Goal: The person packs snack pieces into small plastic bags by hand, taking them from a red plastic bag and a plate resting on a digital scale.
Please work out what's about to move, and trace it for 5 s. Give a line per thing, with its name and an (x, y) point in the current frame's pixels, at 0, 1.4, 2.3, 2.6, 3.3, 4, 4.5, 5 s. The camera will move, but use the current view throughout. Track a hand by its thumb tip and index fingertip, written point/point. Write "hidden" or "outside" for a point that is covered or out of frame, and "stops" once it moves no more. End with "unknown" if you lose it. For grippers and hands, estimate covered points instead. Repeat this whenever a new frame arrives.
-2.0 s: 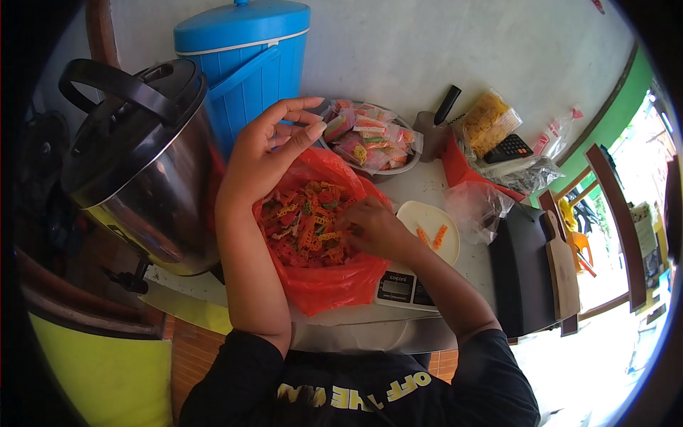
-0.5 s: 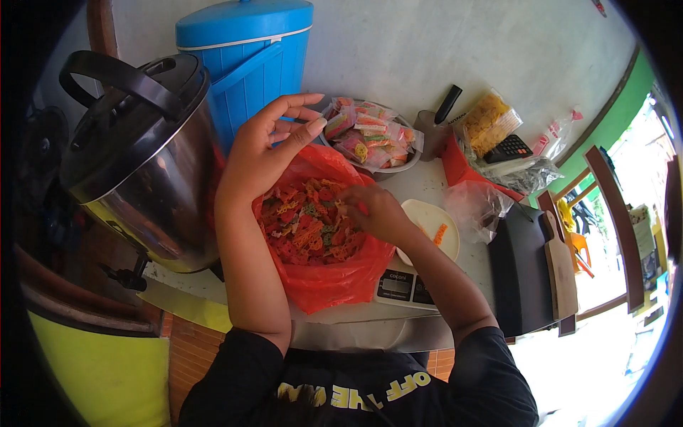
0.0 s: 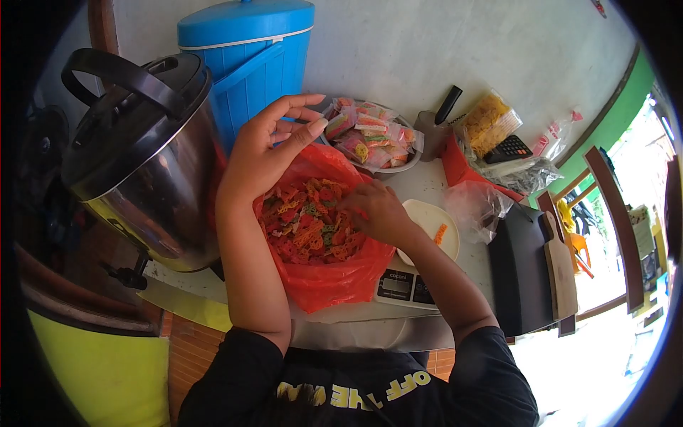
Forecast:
red plastic bag of snacks: (318, 230) (315, 230) (317, 235) (317, 235) (317, 235) (319, 226) (319, 229) (320, 216)
left hand: (320, 125)/(319, 102) (323, 126)/(322, 104) (323, 126)/(322, 105) (322, 127)/(321, 105) (326, 129)/(324, 107) (319, 126)/(319, 105) (328, 149)/(319, 133) (329, 151)/(317, 125)
right hand: (352, 220)/(341, 208) (371, 297)/(344, 266) (345, 250)/(339, 245) (335, 259)/(325, 251) (361, 215)/(360, 200) (372, 182)/(373, 159) (369, 207)/(363, 192) (360, 213)/(359, 190)

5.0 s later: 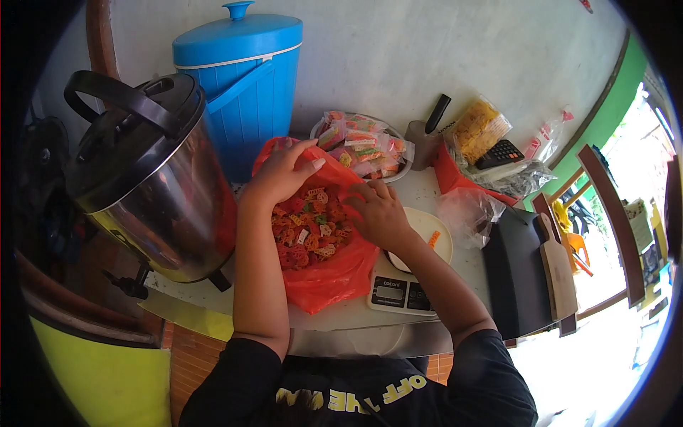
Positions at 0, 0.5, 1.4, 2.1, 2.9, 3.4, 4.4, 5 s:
white snack stick: hidden hidden hidden hidden hidden hidden (339, 234) (370, 216)
right hand: (352, 223)/(350, 201) (355, 229)/(366, 213) (359, 211)/(354, 194) (340, 210)/(336, 204) (341, 281)/(322, 263) (355, 292)/(352, 270) (353, 235)/(347, 229) (383, 222)/(383, 213)

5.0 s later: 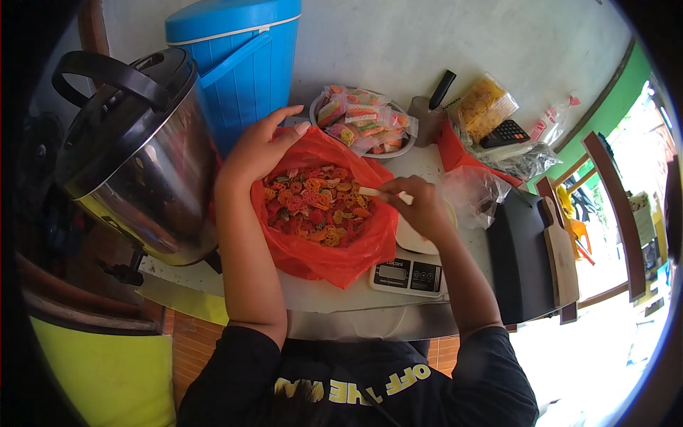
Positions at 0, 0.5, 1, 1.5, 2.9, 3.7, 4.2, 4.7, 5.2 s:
small clear zip bag: hidden hidden hidden (469, 174) (429, 158) (439, 172) (436, 181) (438, 184) (417, 182)
white snack stick: (372, 192) (458, 190) (400, 227) hidden (456, 161) (471, 151) (459, 165) (454, 178) (416, 185)
left hand: (307, 125)/(302, 110) (310, 127)/(305, 110) (319, 129)/(312, 112) (444, 172)/(446, 141) (436, 162)/(432, 152) (441, 170)/(437, 164) (437, 171)/(436, 158) (434, 182)/(431, 166) (422, 175)/(419, 161)
right hand: (386, 198)/(386, 189) (440, 188)/(436, 181) (386, 233)/(373, 219) (474, 176)/(479, 160) (456, 176)/(454, 158) (471, 172)/(471, 162) (461, 181)/(462, 174) (469, 184)/(472, 172) (454, 186)/(455, 169)

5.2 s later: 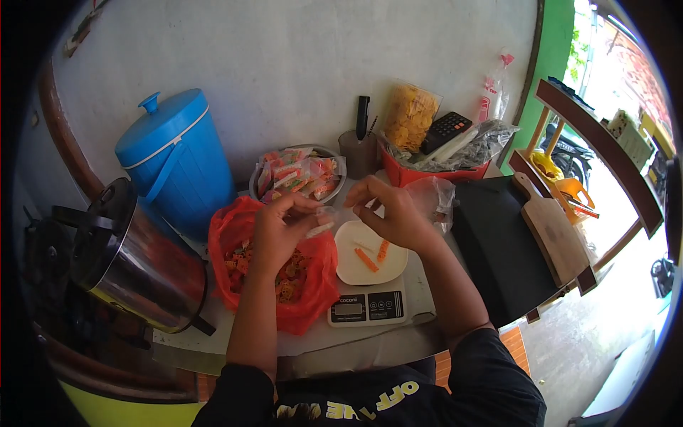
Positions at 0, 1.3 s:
white snack stick: (365, 246) (328, 229)

